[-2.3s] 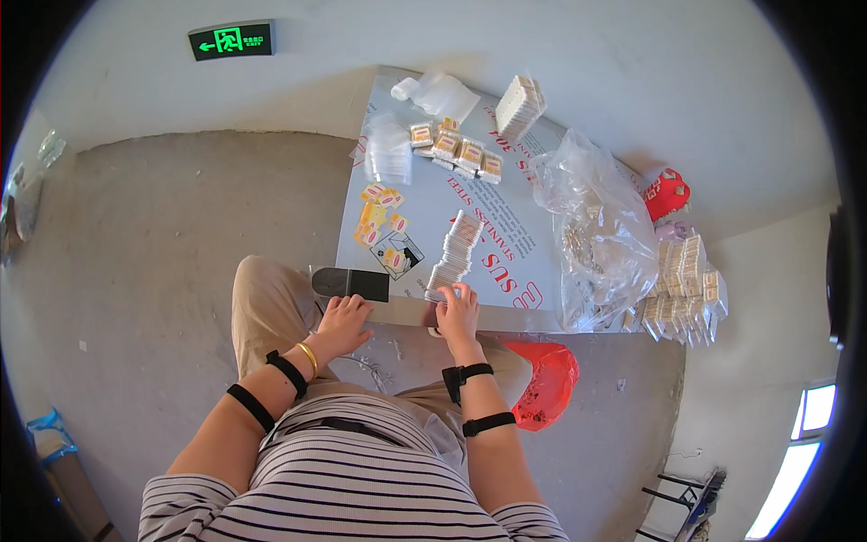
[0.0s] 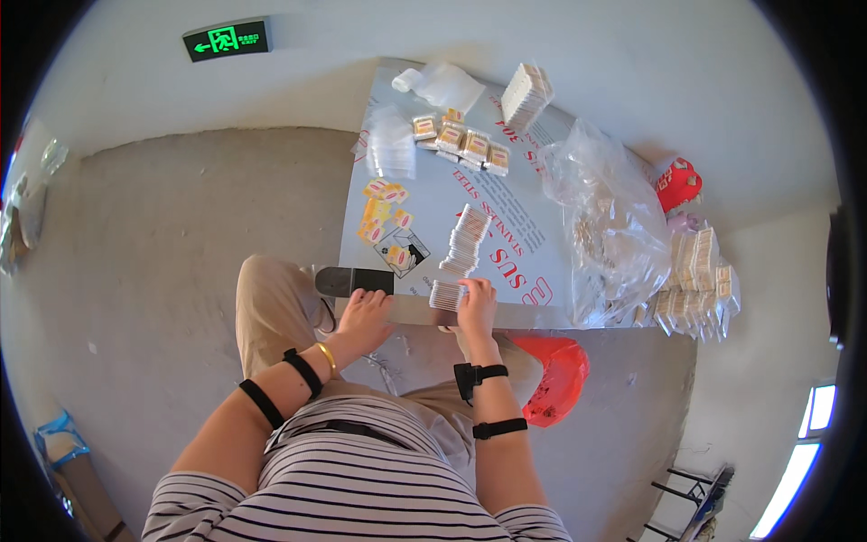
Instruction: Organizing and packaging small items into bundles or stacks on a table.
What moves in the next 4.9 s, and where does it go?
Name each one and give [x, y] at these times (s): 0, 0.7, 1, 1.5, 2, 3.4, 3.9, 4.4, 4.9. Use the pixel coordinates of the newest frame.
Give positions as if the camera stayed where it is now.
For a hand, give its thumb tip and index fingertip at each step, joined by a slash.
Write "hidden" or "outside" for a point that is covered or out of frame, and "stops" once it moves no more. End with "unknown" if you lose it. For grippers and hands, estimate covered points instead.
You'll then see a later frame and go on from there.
first bunch of cotton swabs: [446, 295] [446, 304] [438, 301] [435, 300] hidden [382, 288] stops
small yellow and pink label: [397, 255] [397, 255] [397, 255] [397, 255] [397, 255] [345, 249] [381, 282] stops
left hand: [391, 331]/[391, 304] [438, 314]/[441, 283] [427, 317]/[423, 278] [426, 308]/[422, 270] [382, 258]/[388, 246] [329, 248]/[325, 246] [377, 278]/[369, 272] [377, 299]/[380, 266] [383, 307]/[365, 266]
right hand: [465, 298]/[462, 284] [442, 323]/[463, 294] [430, 320]/[459, 289] [420, 317]/[450, 288] unknown

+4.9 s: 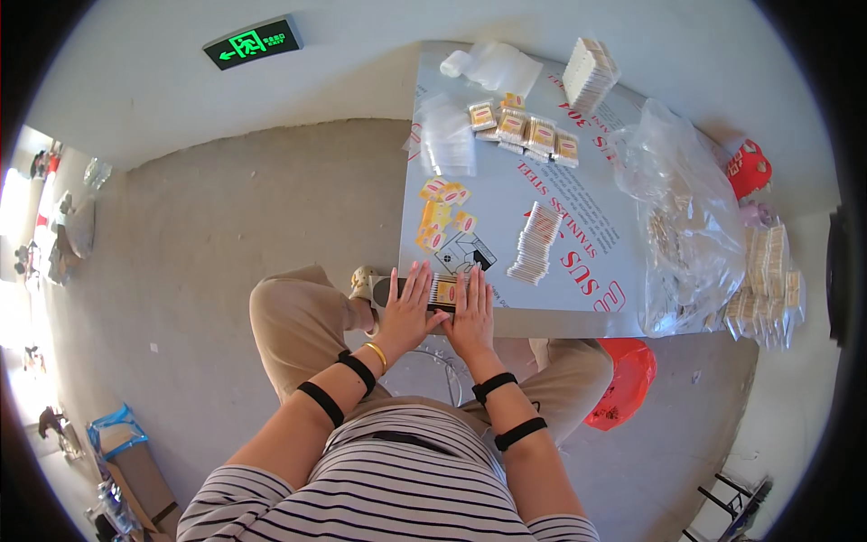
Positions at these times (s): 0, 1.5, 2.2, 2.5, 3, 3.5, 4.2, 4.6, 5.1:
first bunch of cotton swabs: [443, 290] [433, 286] [414, 289] [408, 289] [398, 289] [405, 290] [417, 290] stops
small yellow and pink label: [446, 291] [437, 289] hidden hidden hidden hidden [420, 293] [420, 293] [427, 290]
small clear plastic bag: [383, 290] hidden hidden hidden [386, 288] [392, 287] [406, 287] stops
left hand: [447, 315]/[427, 272] [408, 290]/[397, 287] [411, 289]/[399, 293] [411, 286]/[397, 291] [387, 278]/[376, 259] [402, 285]/[386, 275] [410, 284]/[393, 276] stops
right hand: [438, 312]/[462, 273] [419, 305]/[448, 268] [387, 313]/[410, 272] [389, 314]/[414, 273] [390, 315]/[416, 273] [398, 314]/[421, 274] [432, 325]/[425, 292] [437, 326]/[433, 290] [436, 295]/[446, 293]

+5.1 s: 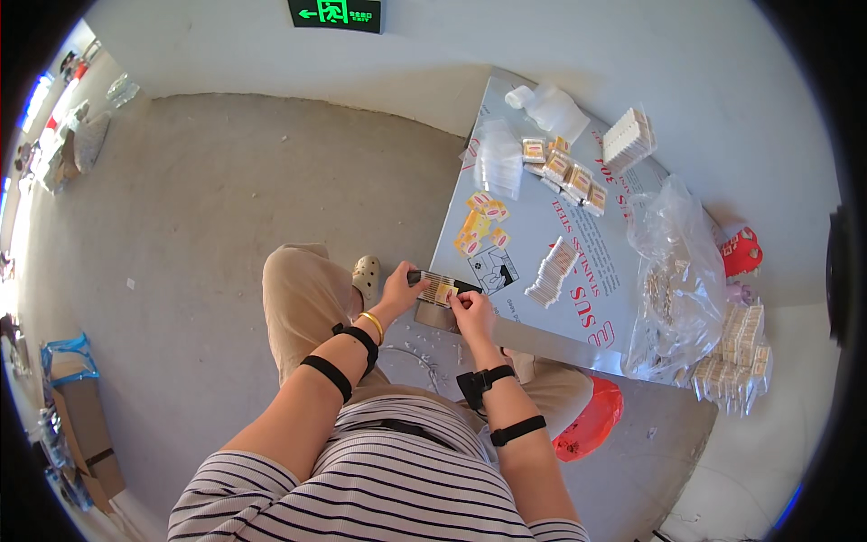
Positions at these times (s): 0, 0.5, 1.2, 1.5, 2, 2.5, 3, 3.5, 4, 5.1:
small yellow and pink label: [443, 291] [445, 291] [436, 292] [436, 293] [433, 296] [427, 295] [429, 293] [430, 294] [429, 294] [423, 288]
left hand: [428, 282]/[412, 273] [430, 283]/[413, 274] [424, 274]/[411, 271] [419, 272]/[411, 282] [428, 285]/[419, 286] [429, 283]/[417, 282] [411, 263]/[403, 279] [415, 266]/[406, 276] [415, 265]/[407, 281] [416, 280]/[403, 256]
right hand: [450, 298]/[458, 299] [451, 295]/[452, 298] [443, 302]/[457, 287] [432, 317]/[460, 282] [422, 315]/[456, 282] [421, 313]/[451, 281] [428, 313]/[456, 280] [420, 316]/[455, 281] unknown

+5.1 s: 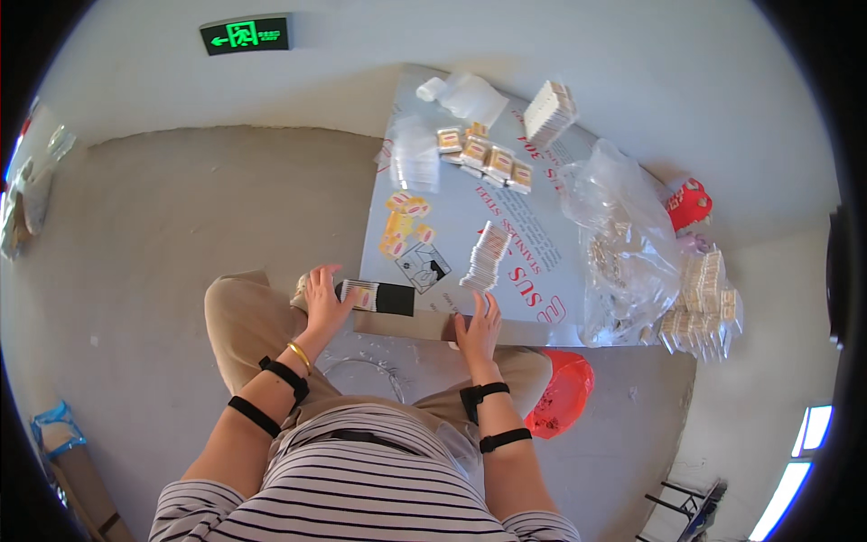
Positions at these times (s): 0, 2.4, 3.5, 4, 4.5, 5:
right hand: [458, 316]/[476, 292] [478, 285]/[476, 276] [481, 283]/[477, 278] [485, 289]/[480, 283] [461, 315]/[488, 288] [443, 309]/[473, 283]

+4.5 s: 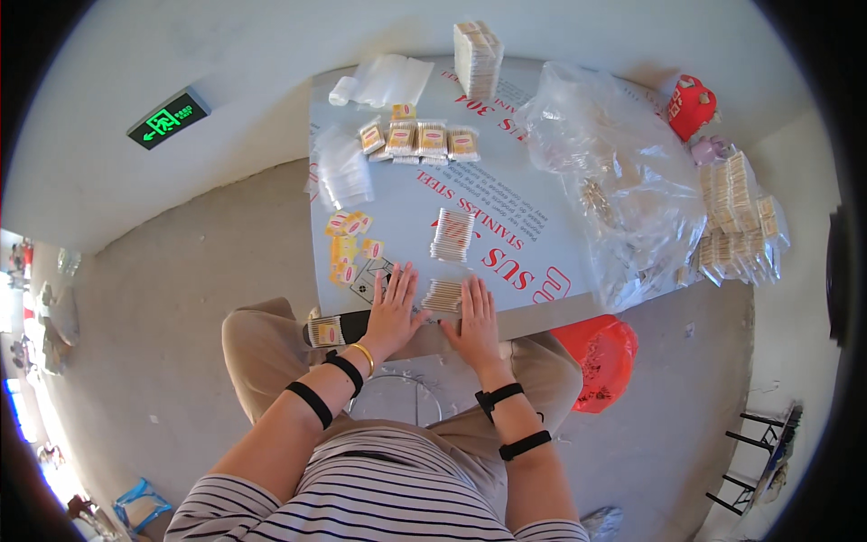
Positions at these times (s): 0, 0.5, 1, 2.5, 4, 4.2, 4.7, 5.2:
first bunch of cotton swabs: [325, 331] [325, 331] [325, 331] [338, 331] [339, 336] [339, 337] [342, 336] [343, 327]
small yellow and pink label: [327, 333] [327, 333] [327, 333] [338, 333] [342, 337] [343, 338] [345, 338] [349, 328]
second bunch of cotton swabs: [443, 295] [435, 295] [438, 294] hidden [363, 333] [356, 337] [356, 335] [355, 325]
small clear plastic bag: [322, 331] [322, 331] [322, 331] [340, 331] [343, 337] [343, 337] [347, 337] [341, 326]
left hand: [431, 313]/[416, 273] [442, 317]/[420, 272] [440, 315]/[427, 273] [310, 303]/[324, 324] [317, 319]/[327, 336] [317, 320]/[328, 335] [321, 320]/[331, 334] [340, 324]/[336, 320]
right hand: [447, 318]/[468, 281] [428, 316]/[451, 280] [425, 314]/[451, 276] unknown

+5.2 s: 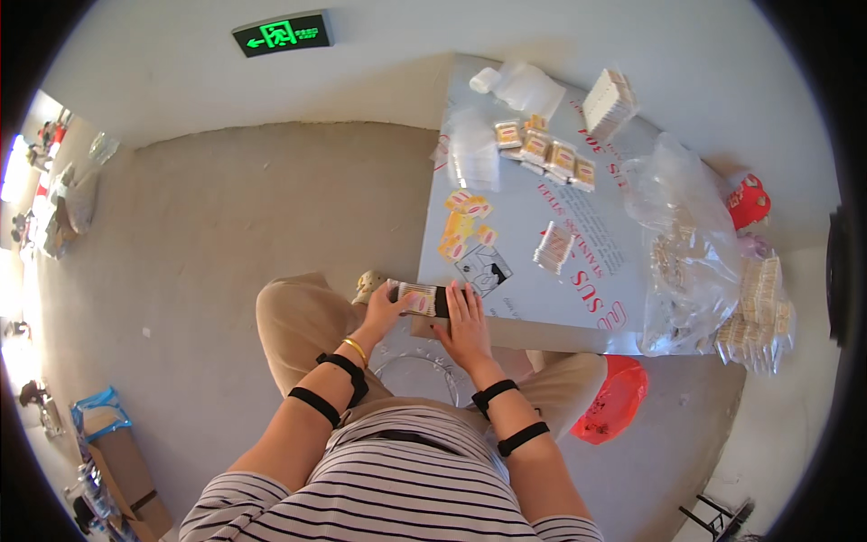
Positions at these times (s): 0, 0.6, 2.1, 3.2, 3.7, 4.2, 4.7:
left hand: [413, 294]/[407, 290] [388, 294]/[370, 283] [372, 297]/[361, 290] [368, 297]/[358, 292] [365, 297]/[357, 290] [453, 287]/[453, 269] [537, 283]/[539, 253]
right hand: [433, 326]/[450, 288] [531, 289]/[544, 264] [541, 264]/[539, 253] [544, 259]/[543, 248] [546, 255]/[544, 247] [544, 260]/[541, 251] [565, 285]/[565, 272]

